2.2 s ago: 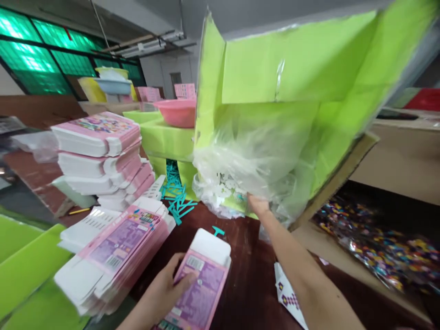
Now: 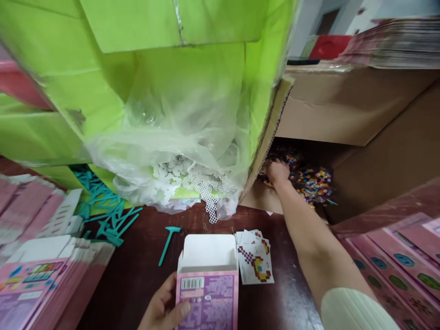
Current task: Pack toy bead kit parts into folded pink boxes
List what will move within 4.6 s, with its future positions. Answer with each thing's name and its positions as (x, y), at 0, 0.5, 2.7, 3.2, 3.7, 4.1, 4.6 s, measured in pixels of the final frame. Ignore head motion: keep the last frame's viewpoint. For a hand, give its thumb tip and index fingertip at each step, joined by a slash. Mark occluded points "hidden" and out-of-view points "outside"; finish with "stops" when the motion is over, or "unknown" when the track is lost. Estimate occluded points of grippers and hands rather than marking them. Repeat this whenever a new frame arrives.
pink bead kit box: (208, 293) (195, 318) outside outside outside outside outside
bead pattern card: (269, 250) (283, 275) hidden hidden hidden hidden hidden
bag of colorful beads: (276, 165) (270, 246) outside hidden hidden hidden hidden
left hand: (186, 298)/(192, 276) (177, 307)/(181, 283) outside outside outside outside outside
right hand: (267, 162)/(265, 163) (289, 273)/(280, 261) outside outside outside outside outside

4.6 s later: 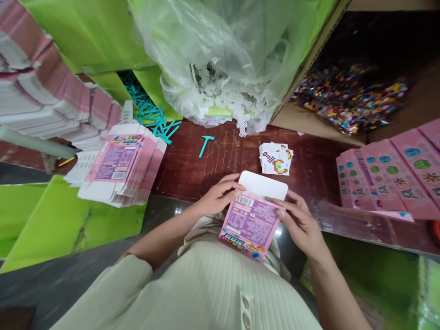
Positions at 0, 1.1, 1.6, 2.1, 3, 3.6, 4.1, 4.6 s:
pink bead kit box: (252, 221) (268, 222) hidden hidden hidden hidden hidden hidden
pink bead kit box: (117, 160) (117, 160) (174, 169) (231, 178) (241, 191) (242, 193) (202, 185) (204, 182)
teal T-shaped tool: (205, 144) (205, 144) (205, 144) (205, 144) (205, 144) (205, 144) (199, 156) (210, 129)
left hand: (241, 196)/(243, 191) (231, 191)/(231, 184) unknown
right hand: (275, 211)/(270, 200) (308, 207)/(296, 201) unknown

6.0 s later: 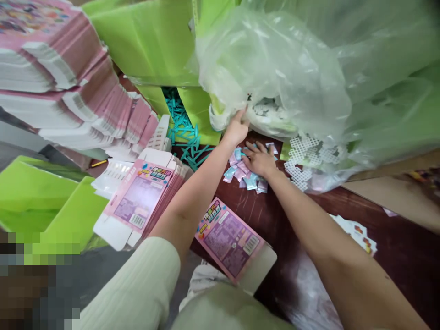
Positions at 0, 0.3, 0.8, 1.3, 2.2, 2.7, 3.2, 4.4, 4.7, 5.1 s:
pink bead kit box: (230, 241) (230, 241) (227, 257) (239, 242) (260, 258) (270, 273) (303, 320) (265, 239) (286, 251) (294, 287)
teal T-shaped tool: hidden hidden (255, 199) (298, 189) (393, 253) (399, 252) (354, 272) hidden hidden hidden
bead pattern card: hidden hidden hidden hidden (349, 243) (358, 244) (322, 260) hidden hidden hidden
pile of small pastel packets: (247, 171) (247, 198) (246, 191) stops
right hand: (242, 155)/(239, 149) (250, 178)/(247, 172) (255, 208)/(254, 200) (294, 191)/(299, 193) (367, 249)/(367, 256) (368, 239)/(367, 246) (336, 267)/(348, 246) outside unknown

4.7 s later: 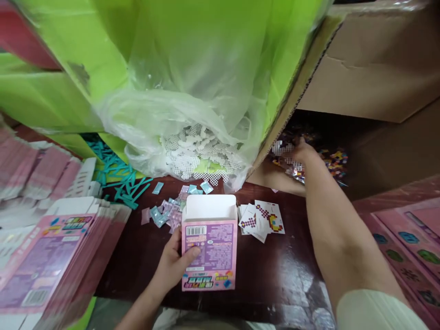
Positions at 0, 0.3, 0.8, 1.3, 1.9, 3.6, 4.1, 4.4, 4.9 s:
pink bead kit box: (209, 250) (214, 278) (224, 302) (233, 307) outside outside outside outside (431, 201)
stack of packed pink boxes: (406, 247) (406, 247) (406, 247) (406, 247) (406, 247) (406, 247) outside (418, 250) (403, 240)
bag of colorful beads: hidden (285, 203) (243, 254) hidden hidden hidden hidden hidden hidden
white plastic pegboard: (295, 175) (295, 222) (241, 273) hidden hidden hidden hidden hidden hidden
left hand: (199, 246)/(194, 232) (206, 276)/(201, 251) (212, 311)/(205, 268) (209, 311)/(199, 253) (210, 299)/(209, 282) (336, 224)/(311, 228) (368, 227)/(382, 246) (365, 228)/(375, 244) (376, 234)/(385, 247)

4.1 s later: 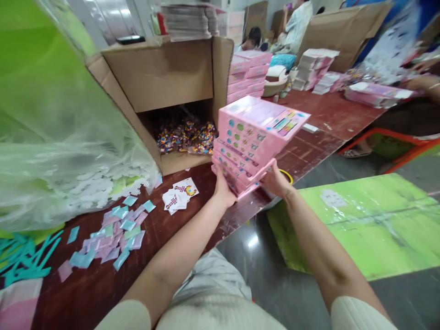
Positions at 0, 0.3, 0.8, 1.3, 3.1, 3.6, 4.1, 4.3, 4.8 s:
pink bead kit box: (261, 124) (243, 137) (237, 134) (282, 125) hidden hidden hidden hidden hidden
pink bead kit box: hidden hidden hidden hidden outside outside (144, 264) (155, 273) (153, 274)
stack of packed pink boxes: (247, 151) (240, 159) (240, 158) (268, 146) hidden hidden hidden hidden hidden
left hand: (215, 162)/(236, 167) (215, 163)/(232, 168) (222, 163)/(235, 167) (238, 169)/(238, 168) outside outside (128, 267)/(130, 239) (137, 264)/(143, 248) (138, 248)/(142, 251)
right hand: (272, 159)/(249, 170) (272, 173)/(270, 168) (238, 206)/(262, 174) (256, 181)/(286, 164) unknown

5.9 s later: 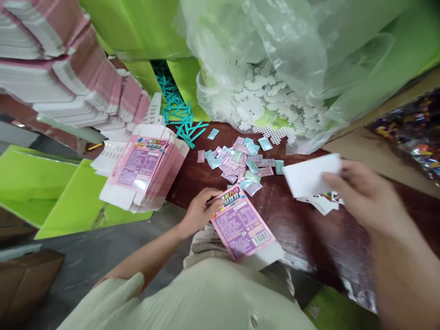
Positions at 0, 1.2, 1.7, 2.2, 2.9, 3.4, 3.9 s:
pink bead kit box: (241, 225) (226, 207) (226, 207) (234, 206) (244, 184) (234, 195) (263, 206)
teal T-shaped tool: hidden hidden (220, 127) (296, 199) hidden hidden hidden
bead pattern card: (313, 175) hidden (262, 143) (333, 170) hidden hidden hidden
white plastic pegboard: hidden hidden hidden hidden (288, 133) (421, 153) outside
left hand: (222, 200)/(223, 194) (206, 145)/(202, 135) (223, 136)/(226, 136) (241, 225)/(254, 184) (244, 212)/(219, 164) (229, 187)/(227, 179) (257, 201)/(248, 183)

